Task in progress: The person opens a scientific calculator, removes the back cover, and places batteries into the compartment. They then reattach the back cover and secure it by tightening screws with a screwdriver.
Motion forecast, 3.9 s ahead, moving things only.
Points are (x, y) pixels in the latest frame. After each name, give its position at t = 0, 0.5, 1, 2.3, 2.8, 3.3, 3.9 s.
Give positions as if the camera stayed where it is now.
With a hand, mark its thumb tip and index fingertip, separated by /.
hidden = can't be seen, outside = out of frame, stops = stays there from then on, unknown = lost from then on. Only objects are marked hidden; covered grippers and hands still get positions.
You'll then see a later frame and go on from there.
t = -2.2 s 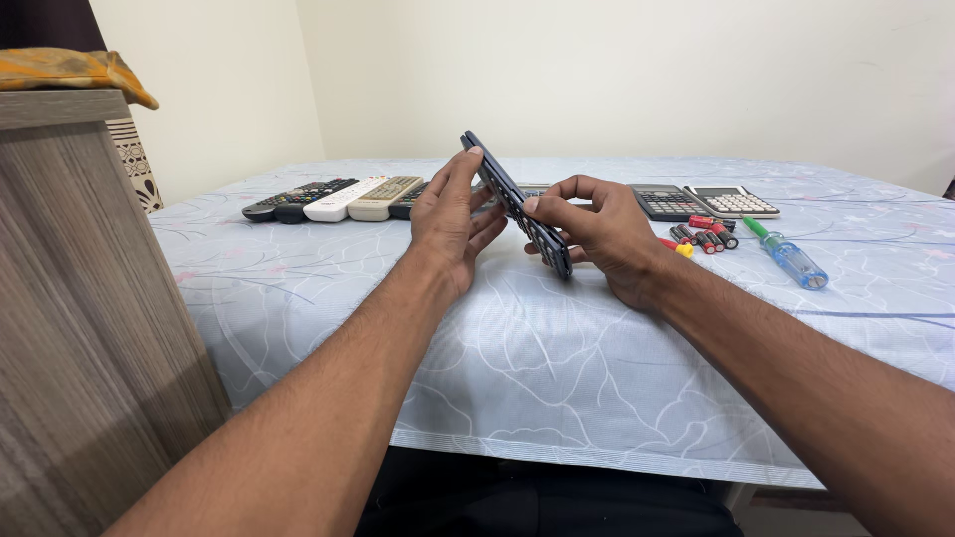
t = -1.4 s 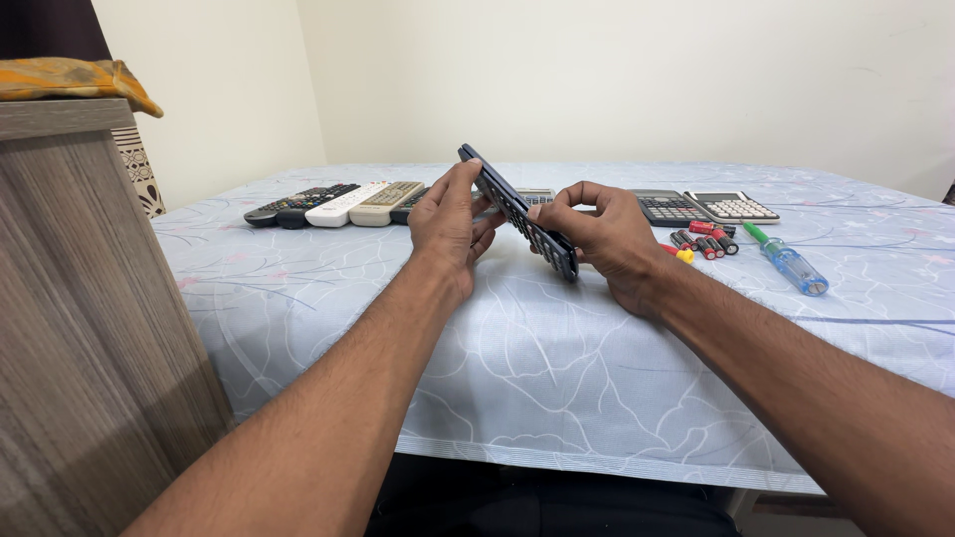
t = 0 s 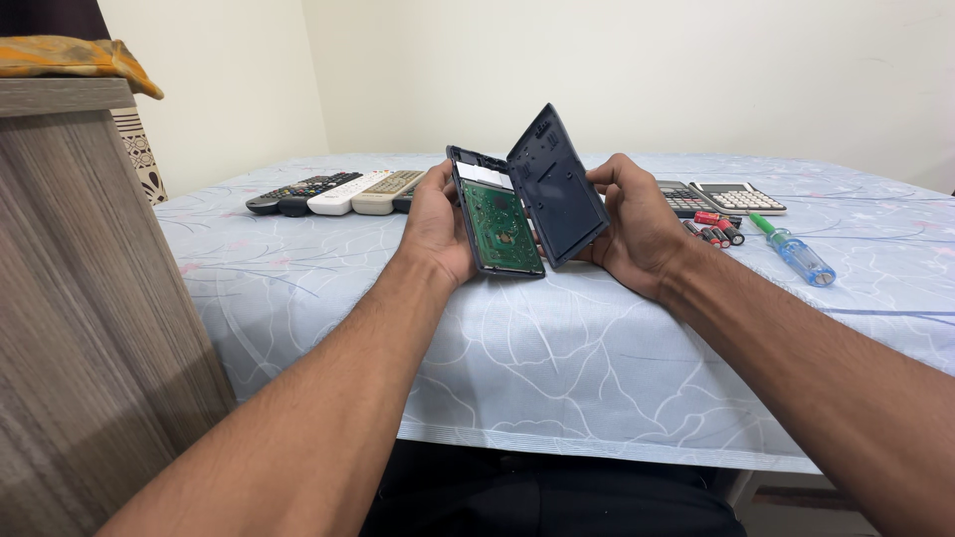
dark blue calculator back cover: (557, 185) (565, 190) (574, 185) (583, 194) (583, 192) (581, 189) (563, 204)
left hand: (453, 158)/(491, 164) (443, 155)/(515, 162) (449, 145)/(522, 157) (452, 150)/(522, 161) (453, 149)/(517, 157) (451, 156)/(516, 162) (452, 166)/(492, 177)
right hand: (588, 172)/(545, 203) (607, 180)/(565, 189) (603, 184)/(570, 186) (610, 189)/(587, 200) (610, 188)/(588, 196) (610, 185)/(585, 195) (589, 196)/(580, 186)

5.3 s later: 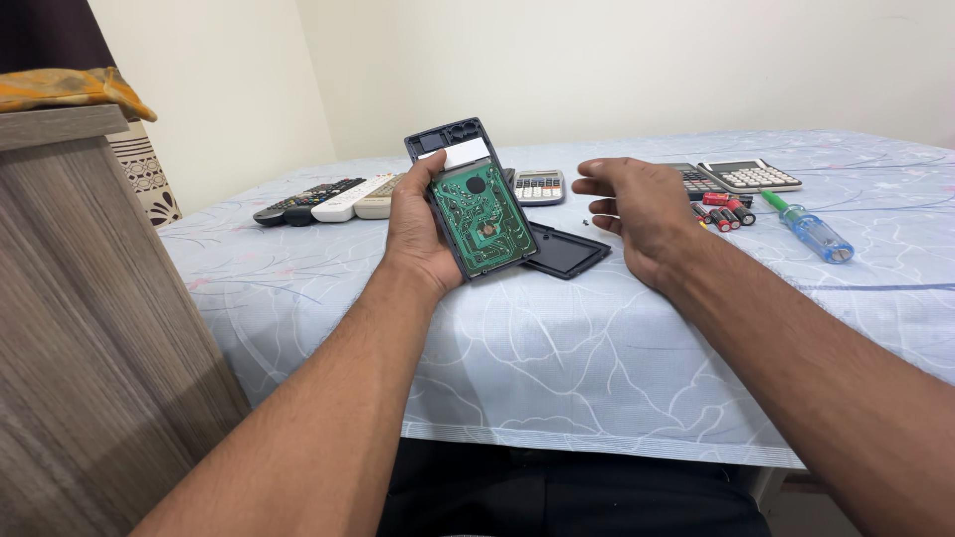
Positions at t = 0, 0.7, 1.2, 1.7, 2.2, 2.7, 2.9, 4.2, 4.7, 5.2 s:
scientific calculator body with green circuit board: (472, 201) (496, 172) (498, 176) (500, 179) (497, 180) (525, 207) (542, 214) (548, 262) (545, 257) (532, 237)
left hand: (442, 153)/(474, 159) (526, 185)/(521, 171) (534, 205)/(525, 182) (526, 185)/(523, 182) (506, 163)/(506, 174) (512, 169)/(533, 191) (529, 172)/(551, 201) (545, 176)/(551, 194) (536, 175)/(536, 185) (508, 179)/(520, 178)
right hand: (592, 169)/(582, 176) (545, 192)/(541, 199) (549, 195)/(547, 200) (548, 194)/(546, 204) (547, 198)/(543, 205) (553, 169)/(552, 195) (558, 170)/(553, 192) (561, 177)/(551, 193) (557, 191)/(555, 199) (558, 174)/(550, 174)

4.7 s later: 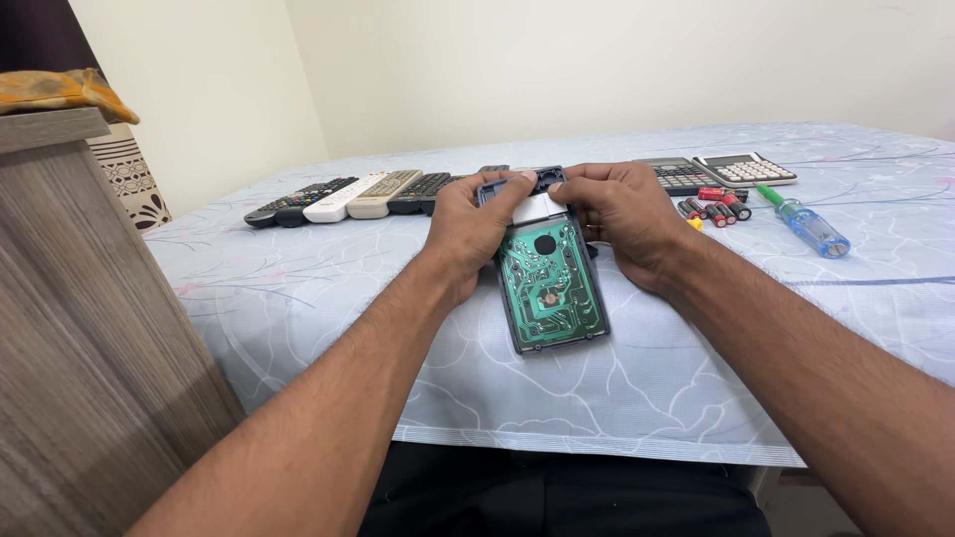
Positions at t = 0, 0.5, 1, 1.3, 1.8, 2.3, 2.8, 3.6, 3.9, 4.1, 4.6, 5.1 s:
scientific calculator body with green circuit board: (542, 260) (528, 239) (534, 229) (534, 241) (535, 257) (561, 220) (554, 211) (558, 212) (559, 211) (561, 209) (555, 207) (548, 206)
left hand: (531, 176)/(531, 186) (502, 181)/(515, 180) (511, 153)/(525, 166) (534, 162)/(537, 181) (537, 173)/(540, 190) (560, 216)/(563, 221) (544, 227)/(551, 217) (568, 254)/(554, 223) (542, 244)/(560, 226) (515, 237)/(552, 219) (497, 234)/(544, 209) (491, 239)/(532, 205)
right hand: (553, 192)/(550, 200) (553, 175)/(545, 175) (562, 167)/(557, 161) (564, 178)/(555, 169) (566, 167)/(561, 190) (605, 129)/(597, 158) (572, 182)/(553, 196) (574, 178)/(551, 193) (576, 177)/(553, 192) (577, 173)/(554, 188) (608, 190)/(580, 208) (610, 215)/(588, 225)

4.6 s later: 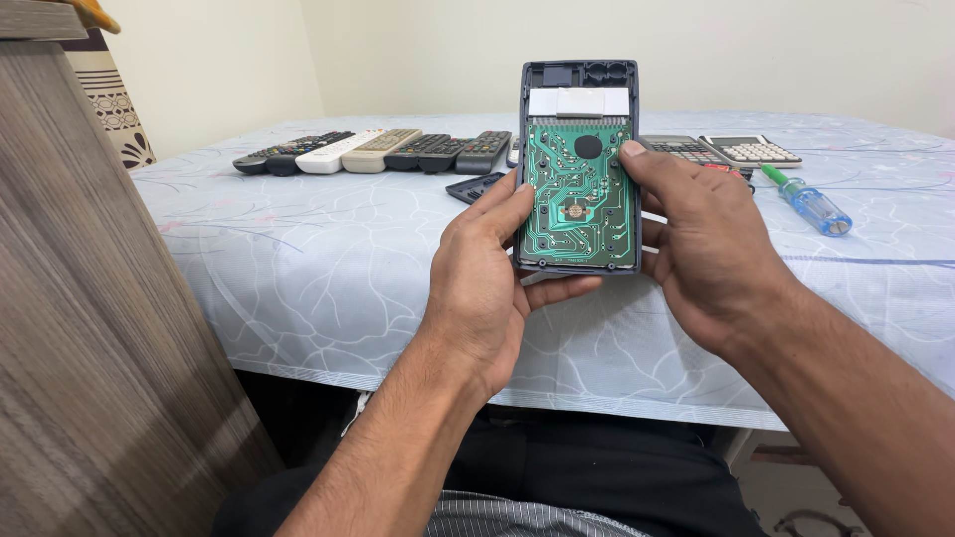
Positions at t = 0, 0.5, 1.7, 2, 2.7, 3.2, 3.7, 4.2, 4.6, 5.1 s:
scientific calculator body with green circuit board: (577, 169) (570, 167) (596, 169) (598, 195) (590, 219) (592, 221) (590, 222) (591, 218) (594, 213) (599, 206)
left hand: (515, 190)/(564, 171) (509, 196)/(553, 166) (603, 222)/(552, 141) (577, 219)/(513, 148) (545, 216)/(527, 135) (551, 187)/(577, 161) (532, 182)/(559, 158) (537, 180)/(573, 176) (544, 169)/(575, 155) (553, 165)/(565, 163)
right hand: (635, 154)/(601, 173) (634, 181)/(609, 191) (632, 187)/(585, 204) (632, 187)/(596, 196) (627, 213)/(588, 178) (637, 180)/(589, 166) (629, 176)/(581, 165) (633, 168)/(582, 154) (638, 173)/(593, 173) (651, 161)/(599, 171)

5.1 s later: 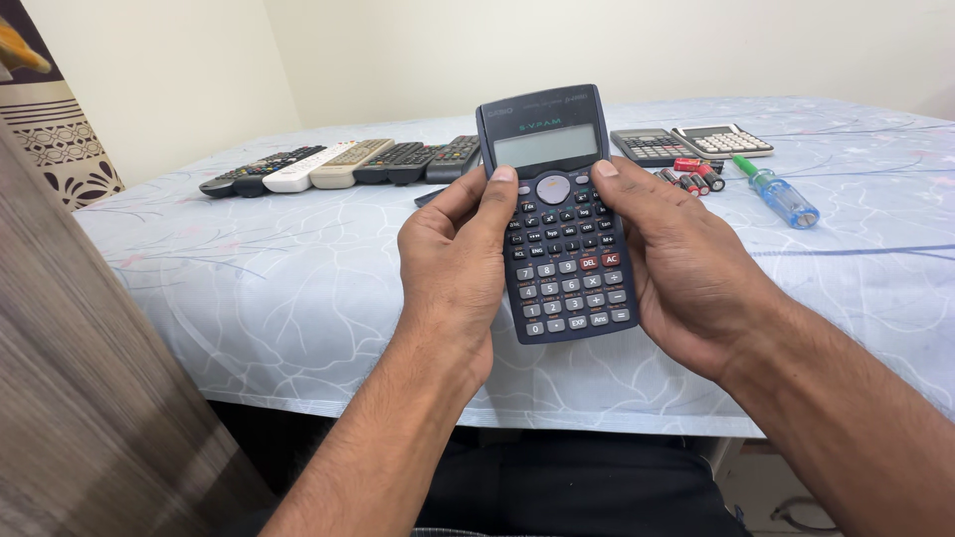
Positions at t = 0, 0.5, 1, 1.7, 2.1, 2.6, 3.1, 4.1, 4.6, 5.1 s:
scientific calculator body with green circuit board: (558, 215) (522, 192) (514, 199) (530, 216) (504, 181) (473, 155) (440, 125) (461, 183) (438, 194) (440, 200)
dark blue calculator back cover: (428, 198) (428, 198) (428, 198) (428, 198) (428, 198) (428, 198) (428, 198) (428, 198) (516, 222) (539, 202)
left hand: (507, 177)/(523, 172) (469, 164)/(495, 150) (453, 182)/(480, 161) (462, 191)/(500, 166) (431, 171)/(471, 146) (423, 145)/(448, 122) (425, 136)/(465, 127) (392, 197)/(376, 164) (370, 214)/(353, 176) (373, 210)/(360, 183)
right hand: (605, 168)/(556, 180) (567, 149)/(518, 165) (557, 156)/(510, 174) (586, 169)/(535, 192) (570, 171)/(491, 198) (525, 163)/(480, 159) (518, 166)/(499, 154) (470, 230)/(498, 150) (505, 251)/(524, 169) (528, 241)/(567, 153)

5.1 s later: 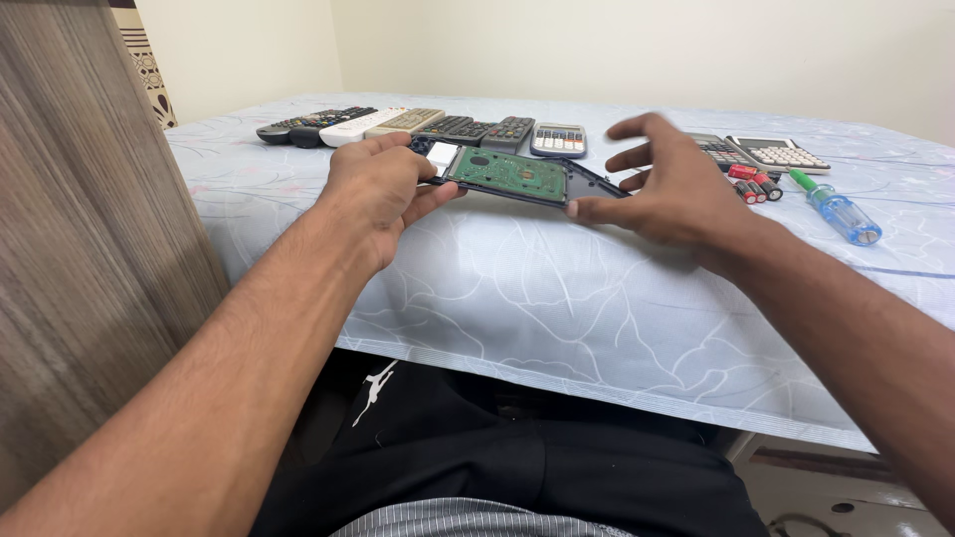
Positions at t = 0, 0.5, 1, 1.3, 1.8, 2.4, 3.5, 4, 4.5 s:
scientific calculator body with green circuit board: (491, 172) (476, 183) (484, 191) (486, 195) (485, 194) (540, 200) hidden hidden hidden
dark blue calculator back cover: (588, 185) (575, 185) (575, 181) (580, 181) (599, 167) (620, 125) (570, 181) (565, 183) (579, 216)
left hand: (426, 173)/(413, 146) (412, 183)/(395, 157) (424, 197)/(398, 185) (436, 215)/(391, 184) (436, 216)/(398, 194) (498, 197)/(446, 171) (508, 185)/(526, 168) (524, 204)/(519, 184) (548, 195)/(542, 186)
right hand: (575, 221)/(621, 139) (614, 220)/(670, 116) (577, 222)/(619, 159) (586, 219)/(627, 161) (602, 200)/(660, 146) (664, 126)/(715, 99) (617, 200)/(624, 180) (605, 202)/(606, 207) (612, 159)/(597, 167)

